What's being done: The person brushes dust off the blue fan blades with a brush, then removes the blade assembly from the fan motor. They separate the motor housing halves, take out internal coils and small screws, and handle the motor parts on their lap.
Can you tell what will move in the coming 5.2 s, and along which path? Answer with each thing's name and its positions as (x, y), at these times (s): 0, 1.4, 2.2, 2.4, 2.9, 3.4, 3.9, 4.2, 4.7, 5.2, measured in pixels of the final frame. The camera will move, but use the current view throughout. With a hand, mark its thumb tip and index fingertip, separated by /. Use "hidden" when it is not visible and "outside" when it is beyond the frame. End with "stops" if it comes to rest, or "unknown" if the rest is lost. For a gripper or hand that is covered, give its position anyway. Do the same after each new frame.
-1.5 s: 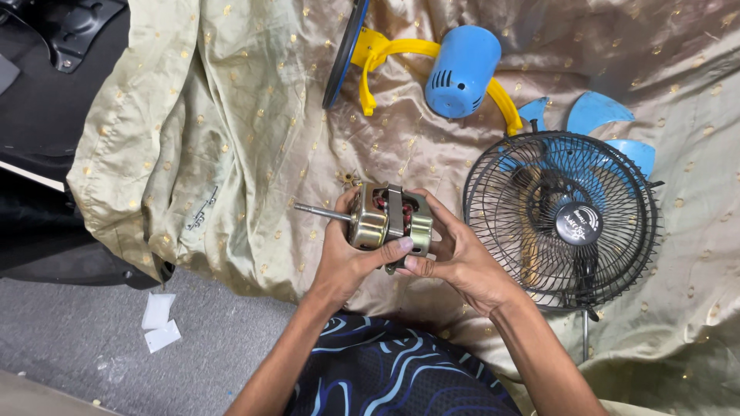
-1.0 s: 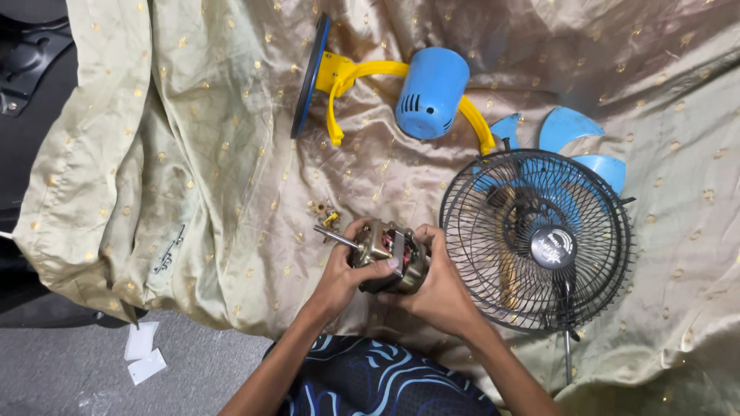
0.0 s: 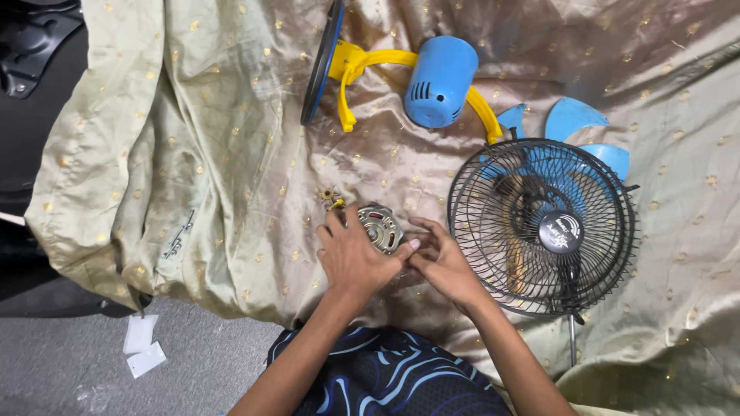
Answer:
bunch of small silver screws: (173, 245) (173, 245) (173, 245) (173, 245) (173, 245) (173, 245) (173, 245) (173, 245) (173, 245) (182, 224)
left hand: (411, 249)/(353, 206) (395, 263)/(351, 218) (263, 238)/(264, 223) (208, 238)/(206, 228) (188, 246)/(177, 232) (185, 246)/(180, 237) (190, 243)/(169, 226) (185, 255)/(157, 241) (196, 240)/(180, 229) (207, 227)/(199, 226)
right hand: (403, 256)/(409, 218) (396, 215)/(394, 209) (438, 173)/(436, 165) (321, 198)/(311, 184) (201, 224)/(184, 210) (208, 227)/(209, 216) (217, 209)/(227, 201) (244, 199)/(252, 191) (253, 189)/(248, 170) (229, 194)/(224, 179)

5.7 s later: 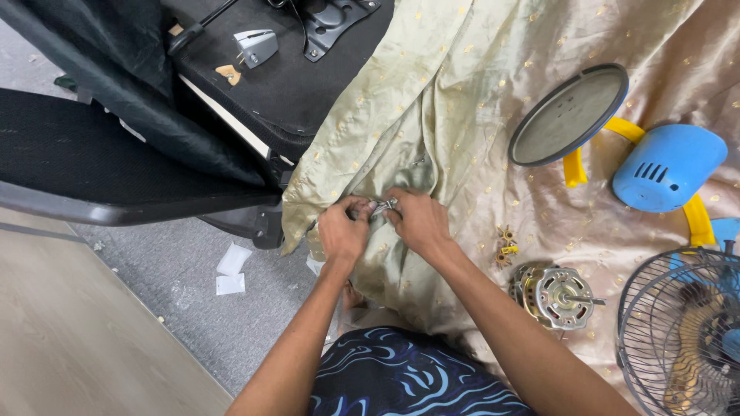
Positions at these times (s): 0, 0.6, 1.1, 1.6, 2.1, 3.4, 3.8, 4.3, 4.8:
left hand: (370, 206)/(365, 203) (369, 215)/(362, 207) (354, 218)/(360, 202) (455, 250)/(469, 242) (386, 227)/(404, 202) (365, 215)/(362, 184) (359, 207)/(361, 187) (443, 221)/(450, 208) (448, 229)/(450, 225)
right hand: (385, 213)/(387, 200) (436, 196)/(424, 190) (547, 217)/(541, 213) (538, 255)/(543, 248) (440, 255)/(446, 238) (440, 225)/(449, 217) (458, 225)/(466, 212) (482, 231)/(481, 218) (479, 226)/(481, 215)

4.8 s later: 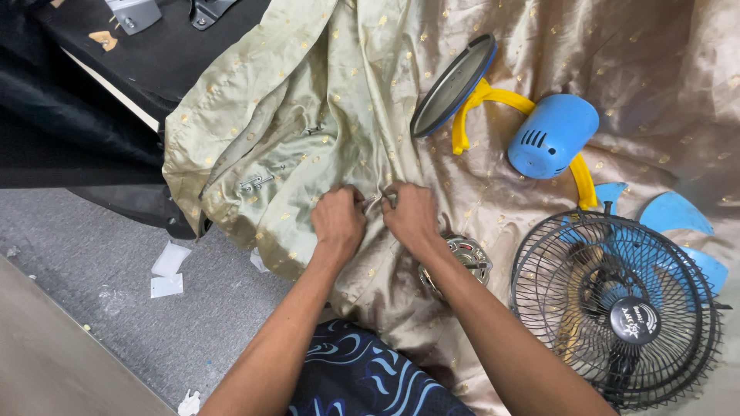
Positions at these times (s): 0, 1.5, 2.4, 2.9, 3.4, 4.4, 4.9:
bunch of small silver screws: (254, 183) (365, 198) (422, 201) (408, 208) (384, 216) (459, 184) (481, 197)
left hand: (356, 204)/(358, 201) (271, 184)/(273, 175) (426, 205)/(438, 191) (258, 198)/(258, 186) (269, 187)/(271, 182) (288, 166)/(292, 159) (369, 157)/(360, 147)
right hand: (382, 199)/(386, 189) (361, 185)/(374, 196) (425, 184)/(417, 185) (405, 191)/(406, 196) (383, 198)/(384, 205) (459, 164)/(458, 169) (489, 177)/(468, 177)

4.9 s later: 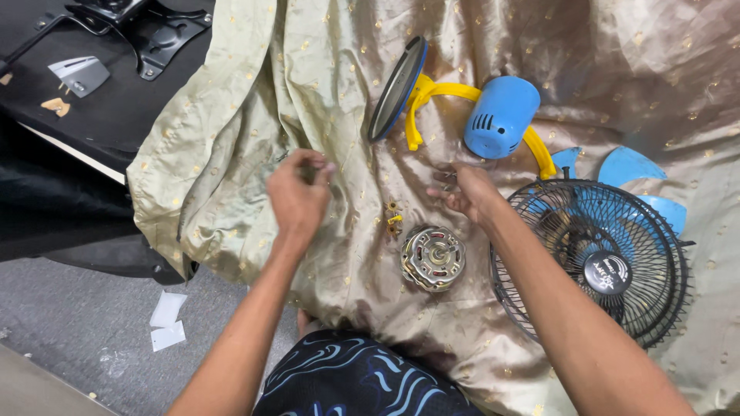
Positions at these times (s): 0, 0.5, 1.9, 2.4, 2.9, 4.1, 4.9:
metal fan motor with shaft: (431, 258) (431, 258) (430, 238) (433, 226) (434, 223) (435, 226) (439, 229)
left hand: (332, 167)/(322, 159) (424, 191)/(427, 178) (438, 254)/(422, 214) (442, 243)/(430, 201) (436, 241)/(428, 190) (424, 240)/(426, 187) (432, 210)/(437, 196)
right hand: (453, 165)/(435, 169) (465, 175)/(448, 179) (486, 247)/(474, 242) (448, 246)/(437, 264) (444, 247)/(433, 259) (410, 254)/(452, 222) (414, 252)/(451, 216)

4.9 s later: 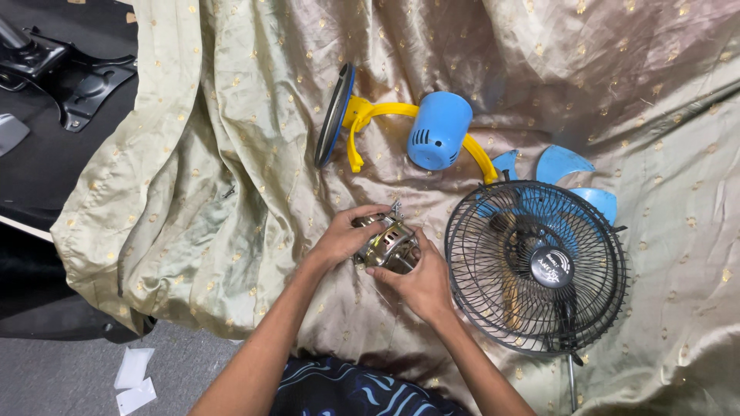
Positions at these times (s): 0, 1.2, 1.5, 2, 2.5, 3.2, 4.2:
left hand: (385, 226)/(390, 211) (397, 218)/(393, 216) (394, 217)/(393, 213) (374, 224)/(386, 208) (367, 238)/(374, 206) (376, 233)/(383, 210) (388, 239)/(381, 211)
right hand: (369, 272)/(403, 231) (383, 252)/(394, 242) (373, 266)/(398, 243) (380, 251)/(387, 242) (396, 233)/(395, 258) (426, 225)/(413, 268) (380, 277)/(410, 207)

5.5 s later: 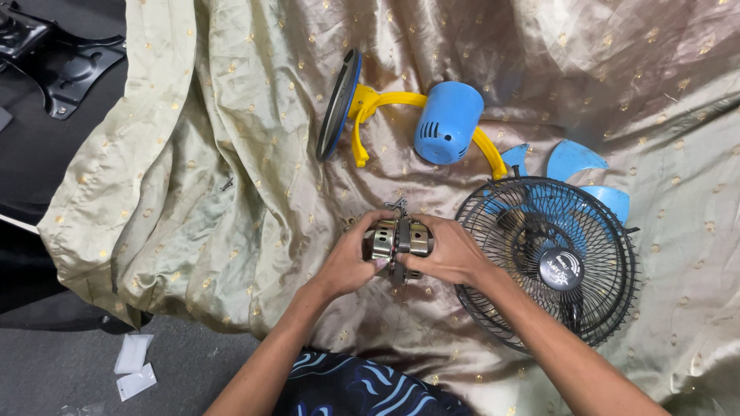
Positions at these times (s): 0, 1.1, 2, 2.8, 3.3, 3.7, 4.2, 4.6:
metal fan motor with shaft: (399, 242) (416, 264) (410, 270) (406, 266) (405, 269) (410, 268) (410, 256) (410, 258)
left hand: (381, 264)/(390, 217) (402, 287)/(415, 241) (399, 308)/(410, 231) (382, 296)/(403, 238) (391, 286)/(405, 239) (412, 305)/(405, 232) (426, 270)/(401, 228) (438, 278)/(391, 228)
right hand: (403, 264)/(406, 224) (403, 303)/(420, 239) (401, 312)/(426, 239) (396, 312)/(416, 245) (399, 315)/(417, 246) (398, 313)/(419, 242) (437, 265)/(447, 242) (462, 254)/(454, 252)

